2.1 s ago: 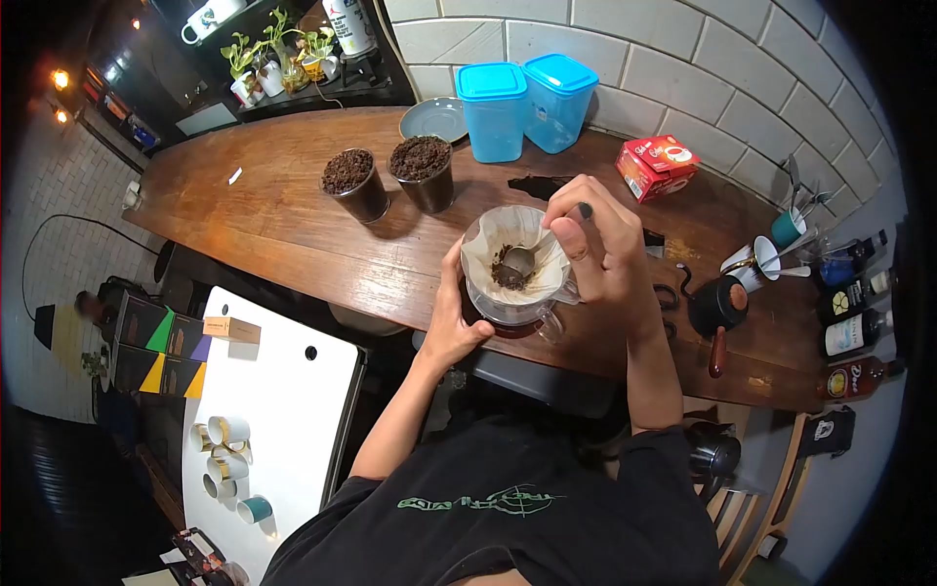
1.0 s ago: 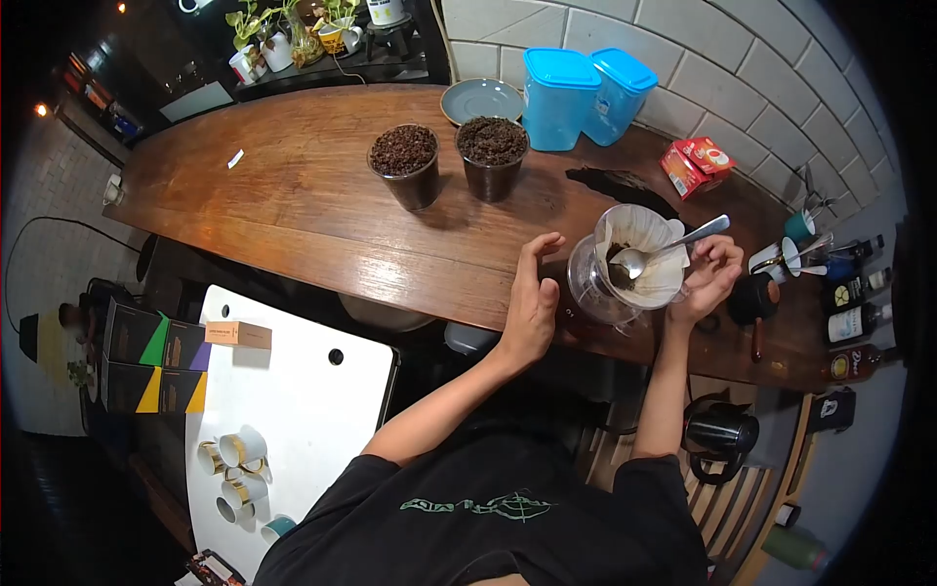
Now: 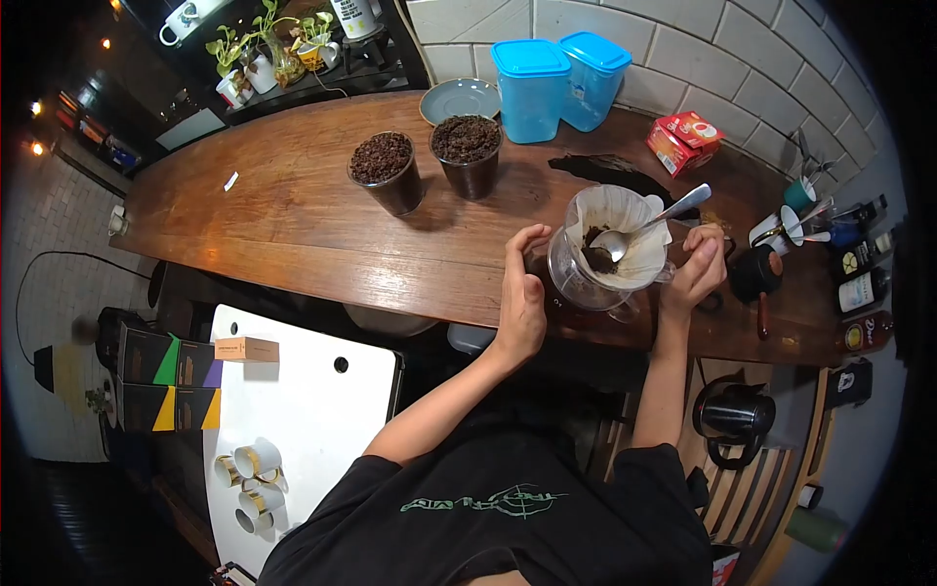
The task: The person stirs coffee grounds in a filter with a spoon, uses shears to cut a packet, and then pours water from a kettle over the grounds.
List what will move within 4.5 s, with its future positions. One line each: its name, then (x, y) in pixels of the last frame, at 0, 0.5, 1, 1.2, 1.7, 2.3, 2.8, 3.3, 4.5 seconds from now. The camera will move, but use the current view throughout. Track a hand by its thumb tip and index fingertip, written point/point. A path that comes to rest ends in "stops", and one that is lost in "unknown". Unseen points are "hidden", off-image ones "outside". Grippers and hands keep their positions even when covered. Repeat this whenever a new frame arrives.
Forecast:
metal spoon: (644, 226) (644, 226) (644, 226) (644, 226) (646, 230) (647, 234) (658, 232) (667, 240) (666, 253)
left hand: (532, 280)/(536, 224) (525, 273)/(534, 221) (559, 317)/(521, 221) (592, 330)/(529, 226) (608, 318)/(542, 234) (602, 316)/(547, 231) stops
right hand: (711, 237)/(693, 245) (706, 232)/(690, 244) (707, 230)/(677, 239) (723, 214)/(683, 231) (683, 211)/(677, 215) (670, 238)/(672, 225) (682, 245)/(687, 228) (685, 258)/(694, 239) (686, 253)/(697, 241)

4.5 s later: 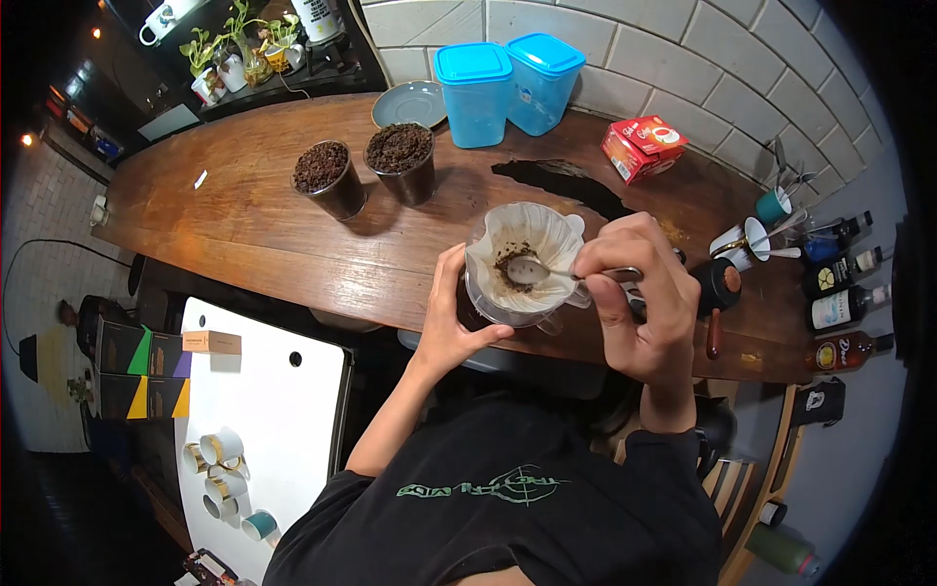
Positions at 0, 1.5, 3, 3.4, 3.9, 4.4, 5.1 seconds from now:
metal spoon: (564, 274) (540, 274) (553, 253) (528, 256) (533, 267) (553, 252) (542, 265)
right hand: (578, 278)/(587, 266) (569, 315)/(552, 292) (569, 268)/(567, 253) (546, 254)/(545, 244) (553, 270)/(551, 261) (570, 262)/(570, 253) (567, 268)/(569, 261)

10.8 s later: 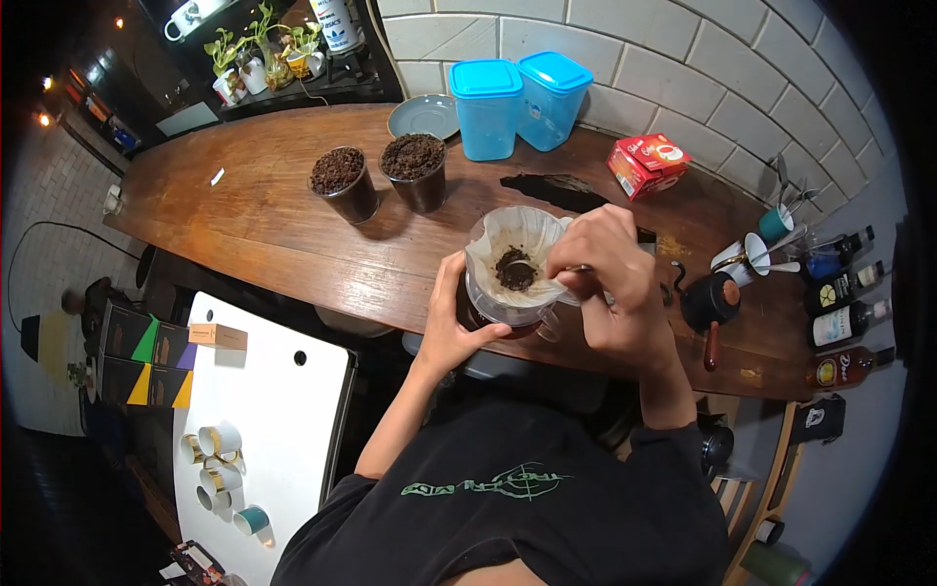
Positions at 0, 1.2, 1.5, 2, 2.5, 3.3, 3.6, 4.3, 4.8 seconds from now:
metal spoon: (540, 271) (542, 250) (556, 270) (546, 268) (547, 265) (545, 276) (546, 284) (543, 270) (570, 256)
right hand: (569, 276)/(565, 267) (569, 264)/(568, 255) (575, 276)/(578, 270) (568, 270)/(566, 270) (574, 273)/(571, 270) (564, 282)/(562, 280) (564, 293)/(565, 289) (572, 272)/(572, 271) (601, 249)/(599, 253)

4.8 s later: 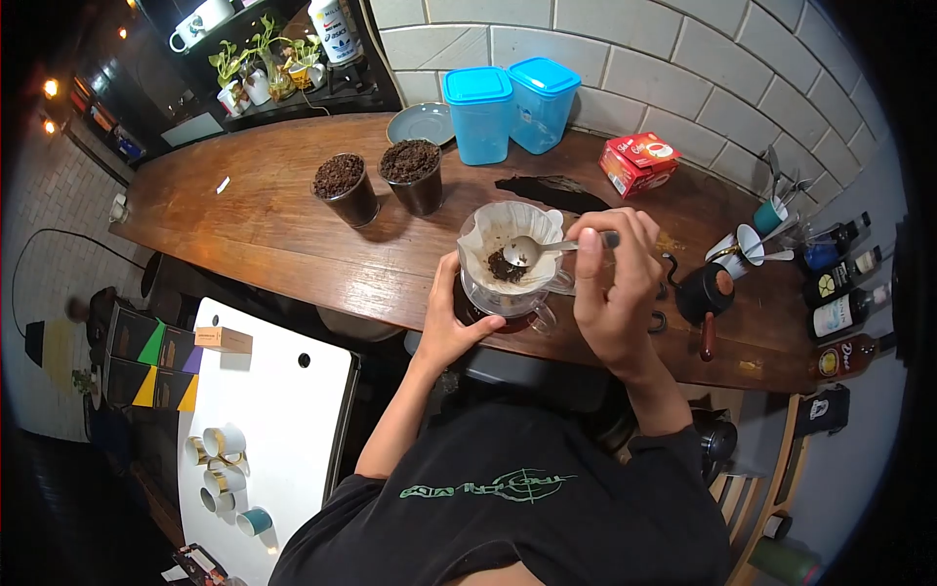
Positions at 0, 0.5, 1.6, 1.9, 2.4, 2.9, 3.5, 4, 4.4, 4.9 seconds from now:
metal spoon: (556, 246) (548, 251) (554, 253) (554, 253) (554, 253) (554, 253) (554, 253) (554, 253) (553, 261) (527, 243)
left hand: (508, 320)/(469, 251) (511, 321)/(469, 250) (438, 234)/(421, 201) (446, 256)/(422, 221) (416, 259)/(401, 236) (425, 246)/(430, 241) (411, 272)/(414, 208) (479, 318)/(469, 217) (506, 328)/(487, 232) (510, 321)/(480, 234)
right hand: (581, 235)/(580, 238) (566, 239)/(568, 239) (381, 461)/(353, 420) (379, 407)/(362, 359) (399, 433)/(376, 392) (393, 441)/(374, 404) (558, 370)/(546, 383) (654, 285)/(613, 283) (569, 236)/(590, 257) (524, 239)/(553, 229)

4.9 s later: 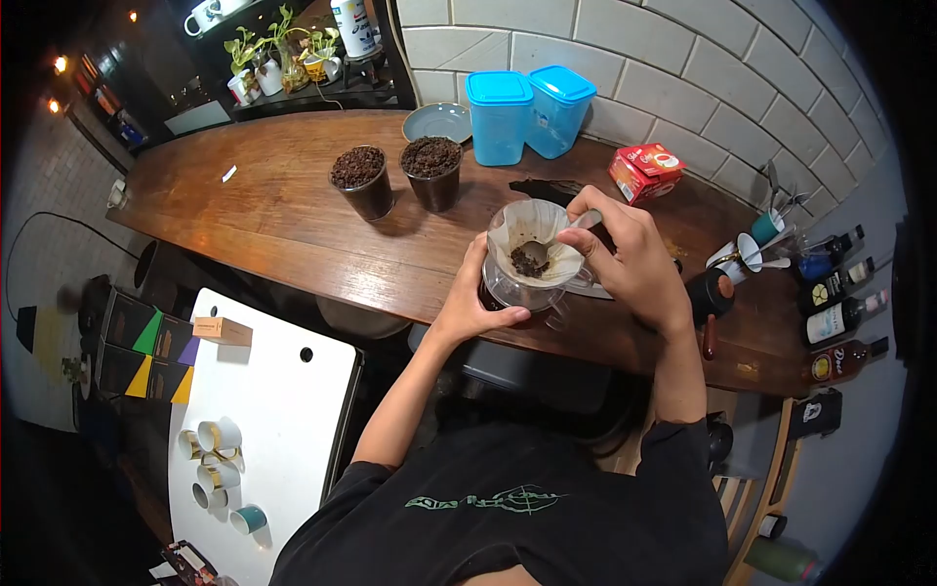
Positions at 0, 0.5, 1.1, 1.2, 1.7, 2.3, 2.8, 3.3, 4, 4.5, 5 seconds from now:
metal spoon: (555, 239) (561, 217) (560, 228) (565, 229) (572, 232) (574, 229) (574, 229) (574, 229) (559, 224) (555, 227) (567, 216)
right hand: (558, 233)/(583, 225) (573, 216)/(574, 207) (572, 209)/(573, 210) (583, 207)/(583, 211) (591, 218)/(591, 194) (558, 317)/(562, 311) (562, 306)/(557, 327) (624, 268)/(610, 255) (578, 220)/(576, 211) (563, 222)/(560, 215) (585, 200)/(582, 197)

